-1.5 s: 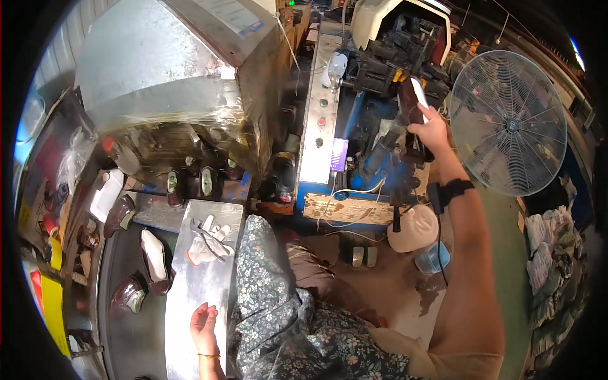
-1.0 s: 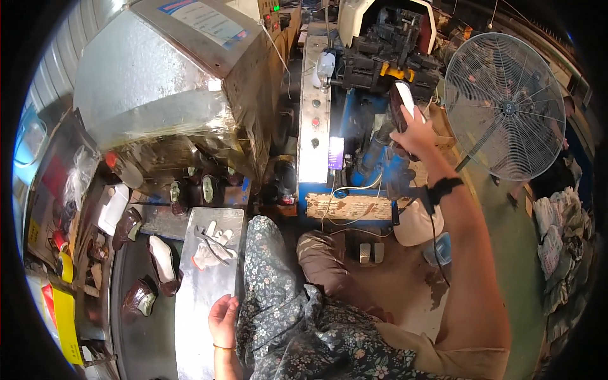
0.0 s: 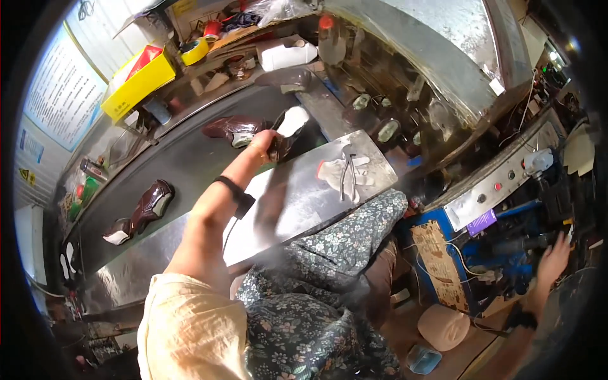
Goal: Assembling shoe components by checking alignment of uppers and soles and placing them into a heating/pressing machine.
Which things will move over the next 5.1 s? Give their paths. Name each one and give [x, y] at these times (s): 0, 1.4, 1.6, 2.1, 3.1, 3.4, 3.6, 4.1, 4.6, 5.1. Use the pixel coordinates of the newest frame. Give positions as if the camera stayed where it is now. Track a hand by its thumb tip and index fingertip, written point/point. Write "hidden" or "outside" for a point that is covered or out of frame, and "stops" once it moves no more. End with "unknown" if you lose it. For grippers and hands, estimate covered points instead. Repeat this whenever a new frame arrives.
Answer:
dark brown leather shoe with white insole: hidden [543, 282] [543, 282] [543, 282] [543, 282] [543, 282] [543, 282] [543, 282] [543, 282] [549, 261]
dark brown leather shoe with white insole: [288, 130] [371, 281] [361, 271] [344, 267] [330, 258] [330, 260] [328, 254] [339, 256] [348, 269] [294, 207]
left hand: [276, 139]/[280, 139] [380, 227]/[387, 237] [369, 237]/[374, 218] [355, 235]/[360, 218] [323, 227]/[315, 221] [324, 226]/[319, 227] [344, 187]/[335, 208] [329, 254]/[330, 237] [321, 264]/[337, 244] [293, 250]/[306, 235]
right hand: [550, 243]/[559, 229] [371, 259]/[383, 238] [367, 263]/[368, 256] [353, 251]/[351, 249] [335, 239]/[356, 228] [348, 241]/[364, 232] [385, 208]/[370, 213] [375, 202]/[370, 192] [406, 206]/[409, 196] [536, 276]/[555, 272]

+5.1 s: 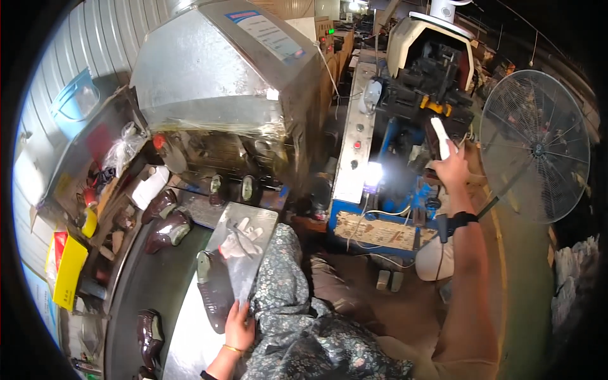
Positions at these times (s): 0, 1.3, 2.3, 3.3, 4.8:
dark brown leather shoe with white insole: [439, 142] [250, 228] [227, 191] stops
dark brown leather shoe with white insole: [215, 288] [208, 274] [432, 139] [450, 148] [440, 136]
dark brown leather shoe with white insole: [168, 231] [168, 231] [168, 231] [168, 231] [178, 222]
left hand: [253, 321]/[251, 304] [220, 282]/[199, 273] [261, 301]/[261, 293] [292, 296]/[293, 289] [180, 246]/[168, 237]
right hand: [441, 162]/[454, 141] [268, 231]/[269, 217] [432, 162]/[438, 145] [445, 148]/[448, 138] [404, 203]/[403, 191]

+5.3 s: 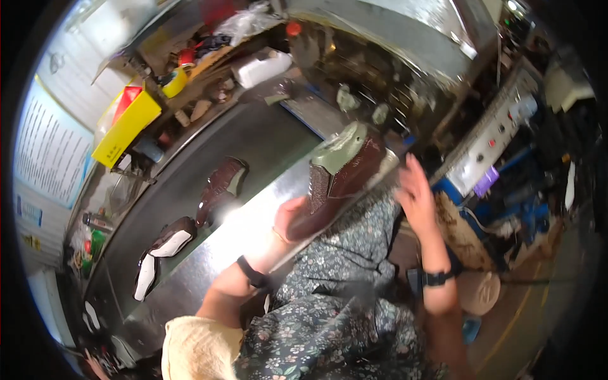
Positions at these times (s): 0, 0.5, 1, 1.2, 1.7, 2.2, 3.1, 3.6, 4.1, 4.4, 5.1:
dark brown leather shoe with white insole: [568, 188] [568, 188] [568, 188] [568, 188] [568, 188] [568, 188] [568, 188] [568, 188] [549, 200] [393, 252] [376, 250]
dark brown leather shoe with white insole: [337, 178] [379, 258] [382, 242] [368, 253] [373, 252] [347, 237] [345, 241] [306, 195] [306, 203] stops
left hand: [303, 196]/[324, 198] [386, 198]/[393, 210] [388, 212]/[386, 193] [374, 223]/[371, 205] [375, 218]/[377, 203] [354, 212]/[343, 204] [353, 208]/[346, 195] [309, 238]/[283, 195] [385, 239]/[388, 216] [399, 207]/[395, 189] [376, 220]/[375, 203]
right hand: [402, 190]/[411, 168] [383, 232]/[383, 218] [401, 235]/[391, 237] [390, 231]/[372, 240] [381, 241]/[386, 225] [361, 220]/[376, 208] [366, 177]/[358, 179] [480, 165]/[484, 155] [527, 227]/[549, 211] [384, 272]/[412, 237] [381, 240]/[388, 231]

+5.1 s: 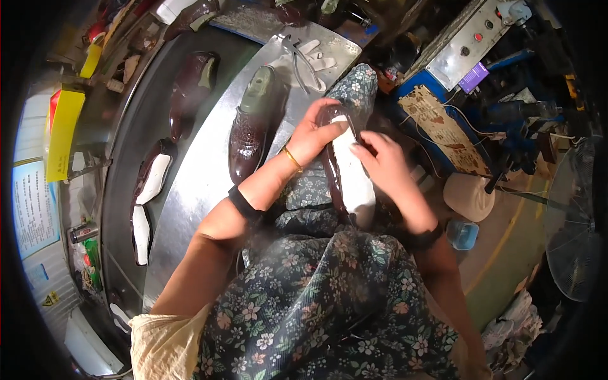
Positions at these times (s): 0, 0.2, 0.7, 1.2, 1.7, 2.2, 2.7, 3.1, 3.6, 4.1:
dark brown leather shoe with white insole: [294, 2] [294, 2] [294, 2] [294, 2] [294, 2] [294, 2] [294, 2] [294, 2] outside outside
dark brown leather shoe with white insole: [348, 166] [349, 165] [349, 169] [351, 166] [347, 164] [352, 179] [377, 181] [433, 210] [357, 18] [347, 9]
dark brown leather shoe with white insole: [253, 123] [253, 123] [253, 123] [253, 123] [253, 123] [253, 123] [253, 123] [253, 123] [253, 123] [269, 94]
left hand: [343, 126]/[339, 105] [344, 123]/[339, 102] [343, 130]/[339, 108] [341, 129]/[339, 111] [345, 119]/[338, 106] [345, 128]/[337, 112] [380, 130]/[375, 102] [345, 84]/[330, 52] [304, 18]/[286, 10] [284, 98]/[270, 58]
right hand: [354, 151]/[362, 138] [359, 136]/[363, 135] [359, 142]/[362, 127] [367, 123]/[358, 119] [350, 127]/[357, 125] [362, 163]/[352, 150] [397, 157]/[382, 150] [484, 206]/[472, 192] [354, 42]/[375, 31] [372, 91]/[372, 83]

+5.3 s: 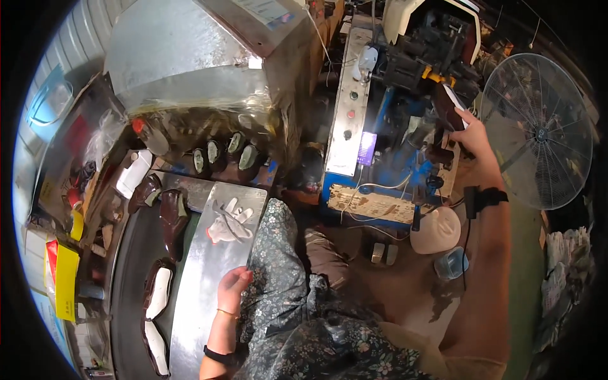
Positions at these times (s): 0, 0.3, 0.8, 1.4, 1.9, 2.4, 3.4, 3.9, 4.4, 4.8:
dark brown leather shoe with white insole: [450, 109] [446, 111] [428, 100] [438, 102] stops
dark brown leather shoe with white insole: [173, 220] [173, 220] [173, 220] [176, 228] [270, 276] [286, 278] [281, 287] [285, 280] [263, 287] [268, 284]
left hand: [243, 274]/[243, 271] [259, 275]/[261, 269] [217, 258]/[210, 250] [179, 241]/[176, 241] [237, 229]/[259, 228] [285, 249]/[277, 226] [269, 261]/[260, 246] [255, 247]/[265, 240] [248, 271]/[242, 276] [230, 261]/[253, 276]
right hand: [453, 133]/[457, 106] [447, 136]/[447, 108] [426, 126]/[432, 106] [404, 123]/[400, 108] [253, 237]/[251, 228] [279, 240]/[277, 230] [282, 266]/[285, 276] [285, 275]/[284, 259] [262, 274]/[271, 259] [271, 258]/[272, 254]

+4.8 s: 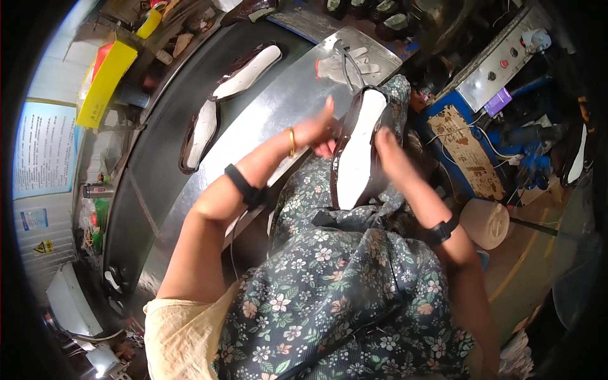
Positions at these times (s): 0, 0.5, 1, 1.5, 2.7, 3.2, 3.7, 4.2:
dark brown leather shoe with white insole: [574, 154] [574, 154] [574, 154] [580, 144] [446, 153] [414, 101] [402, 52] [388, 15]
dark brown leather shoe with white insole: [358, 149] [356, 152] [327, 117] [296, 108] [296, 108] [298, 96] [335, 72] [583, 147]
left hand: [338, 100]/[345, 133] [365, 116]/[354, 105] [315, 130]/[318, 117] [337, 143]/[335, 121] [448, 170]/[457, 129] [304, 108]/[283, 84] [324, 63]/[312, 56] [331, 137]/[333, 119]
right hand: [385, 124]/[380, 123] [382, 84]/[370, 86] [433, 66]/[425, 71] [562, 157]/[580, 151] [463, 150]/[445, 143] [462, 116]/[454, 102] [349, 95]/[360, 56] [571, 155]/[587, 146]

